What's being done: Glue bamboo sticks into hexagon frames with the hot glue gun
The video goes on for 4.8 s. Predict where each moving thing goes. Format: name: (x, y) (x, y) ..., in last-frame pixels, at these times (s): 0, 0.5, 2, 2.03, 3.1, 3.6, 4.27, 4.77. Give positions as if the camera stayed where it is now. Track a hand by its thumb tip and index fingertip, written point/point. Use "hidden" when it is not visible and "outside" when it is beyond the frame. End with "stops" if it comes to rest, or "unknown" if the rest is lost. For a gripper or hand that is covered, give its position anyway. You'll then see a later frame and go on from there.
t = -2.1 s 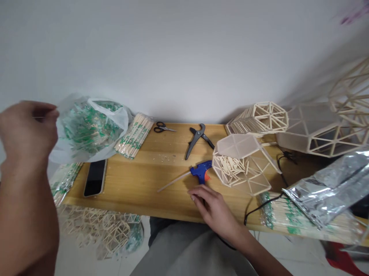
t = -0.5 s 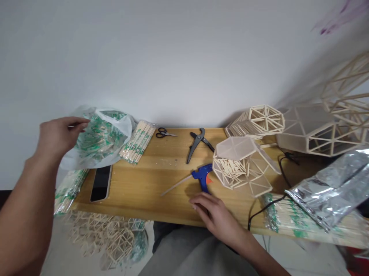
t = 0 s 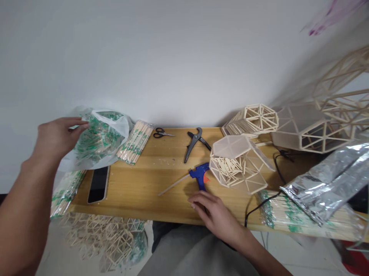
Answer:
small black-handled scissors: (162, 133) (162, 133) (162, 133) (162, 133) (135, 185) (134, 182) (132, 179) (129, 180)
left hand: (87, 124)/(85, 124) (163, 163)/(164, 162) (115, 140)/(119, 138) (125, 140)/(129, 139) (130, 182)/(132, 188) unknown
right hand: (194, 204)/(188, 205) (194, 204)/(188, 205) (193, 205)/(187, 206) (192, 205)/(187, 206) (212, 203)/(215, 211) unknown

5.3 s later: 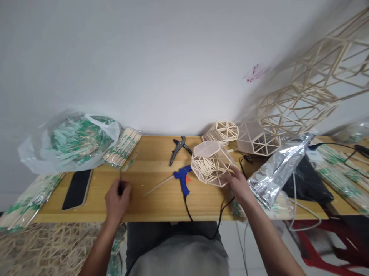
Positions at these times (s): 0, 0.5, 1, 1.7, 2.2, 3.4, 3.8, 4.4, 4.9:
small black-handled scissors: (121, 184) (120, 183) (120, 173) (52, 157) (85, 205) (167, 200) (174, 200) (174, 198) (177, 203)
polygonal bamboo container of short sticks: (212, 163) (158, 142) (146, 138) stops
left hand: (130, 185)/(128, 184) (127, 184)/(127, 186) (121, 173)/(122, 173) (73, 150)/(60, 150) (98, 198)/(91, 209) (166, 193)/(165, 191) (168, 206)/(168, 201) (163, 207)/(170, 201) (159, 212)/(177, 204)
right hand: (222, 172)/(223, 165) (168, 152)/(172, 143) (155, 143)/(157, 144) (145, 182)/(142, 185) (104, 149)/(90, 144) (180, 205)/(178, 202) (180, 205)/(180, 208) (183, 208)/(177, 200) (190, 212)/(183, 203)

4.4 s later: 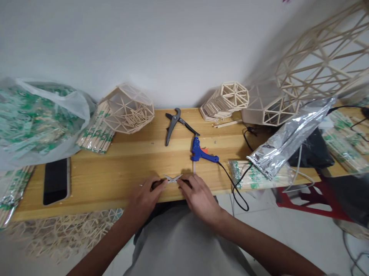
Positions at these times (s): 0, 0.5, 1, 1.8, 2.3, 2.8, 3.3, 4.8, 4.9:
small black-handled scissors: (172, 180) (176, 184) (177, 168) (177, 161) (176, 154) (175, 163) (174, 150) (179, 199) (182, 200)
left hand: (160, 190)/(168, 182) (158, 194)/(176, 184) (159, 181)/(172, 170) (162, 174)/(173, 161) (163, 169)/(174, 157) (162, 169)/(172, 157) (162, 163)/(171, 154) (159, 217)/(177, 198) (161, 214)/(179, 196)
right hand: (182, 188)/(175, 181) (190, 190)/(182, 183) (192, 175)/(182, 166) (191, 171)/(183, 163) (189, 168)/(182, 162) (188, 167)/(180, 161) (188, 165)/(180, 160) (196, 213)/(186, 201) (197, 210)/(187, 199)

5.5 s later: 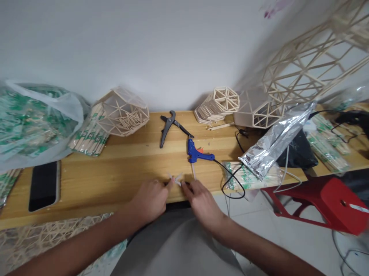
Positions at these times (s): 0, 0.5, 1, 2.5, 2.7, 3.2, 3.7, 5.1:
small black-handled scissors: (176, 182) (174, 166) (172, 162) (153, 153) (153, 163) (151, 155) (152, 160) (84, 170)
gray and black cutter pliers: (170, 124) (170, 124) (170, 124) (170, 124) (170, 124) (170, 124) (168, 123) (99, 179)
left hand: (160, 193)/(174, 177) (161, 177)/(171, 165) (160, 170)/(168, 161) (142, 164)/(149, 158) (140, 164)/(148, 159) (139, 161)/(149, 155) (132, 172)/(143, 159) (79, 182)/(80, 180)
right hand: (190, 190)/(180, 182) (188, 177)/(180, 169) (186, 170)/(177, 164) (166, 164)/(160, 162) (164, 166)/(158, 161) (160, 161)/(157, 161) (180, 125)/(178, 124) (124, 182)/(126, 180)

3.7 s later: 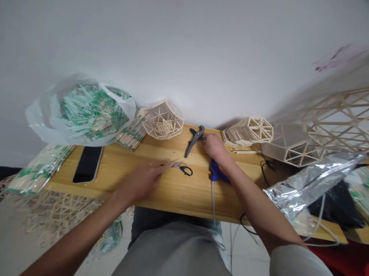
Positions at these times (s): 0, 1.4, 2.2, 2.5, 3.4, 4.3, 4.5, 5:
small black-handled scissors: (179, 167) (123, 159) (146, 162) (157, 163) (188, 176) (194, 160) (191, 163) (189, 166)
gray and black cutter pliers: (197, 136) (134, 172) (144, 162) stops
blue hot glue gun: (216, 172) (216, 172) (229, 172) (246, 167) (240, 168) (244, 169) (244, 169) (239, 162)
left hand: (159, 173)/(171, 164) (119, 169)/(116, 167) unknown
right hand: (207, 142)/(205, 140) (151, 180)/(151, 178) (243, 190)/(236, 176) (254, 183)/(251, 177) (254, 182)/(249, 176) (201, 175)/(195, 172) (224, 175)/(222, 172) (240, 173)/(238, 169)

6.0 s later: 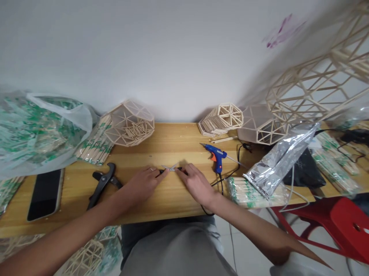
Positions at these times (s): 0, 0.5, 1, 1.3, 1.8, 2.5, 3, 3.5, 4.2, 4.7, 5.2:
small black-handled scissors: (171, 169) (172, 157) (172, 161) (172, 154) (171, 158) (170, 151) (170, 151) (158, 160) (159, 159) (165, 153) (166, 160)
left hand: (154, 178)/(170, 169) (157, 167)/(168, 162) (158, 166)/(172, 160) (159, 163)/(171, 159) (158, 167)/(170, 159) (159, 160)/(169, 154) (157, 160)/(169, 154) (141, 170)/(157, 164) (142, 168)/(157, 160) (149, 165)/(164, 156) (153, 166)/(166, 159)
right hand: (182, 175)/(173, 170) (184, 167)/(174, 162) (185, 165)/(174, 162) (184, 162)/(174, 159) (184, 162)/(173, 158) (181, 158)/(173, 154) (182, 157)/(173, 154) (169, 167)/(163, 164) (170, 165)/(162, 158) (174, 162)/(168, 158) (177, 164)/(170, 160)

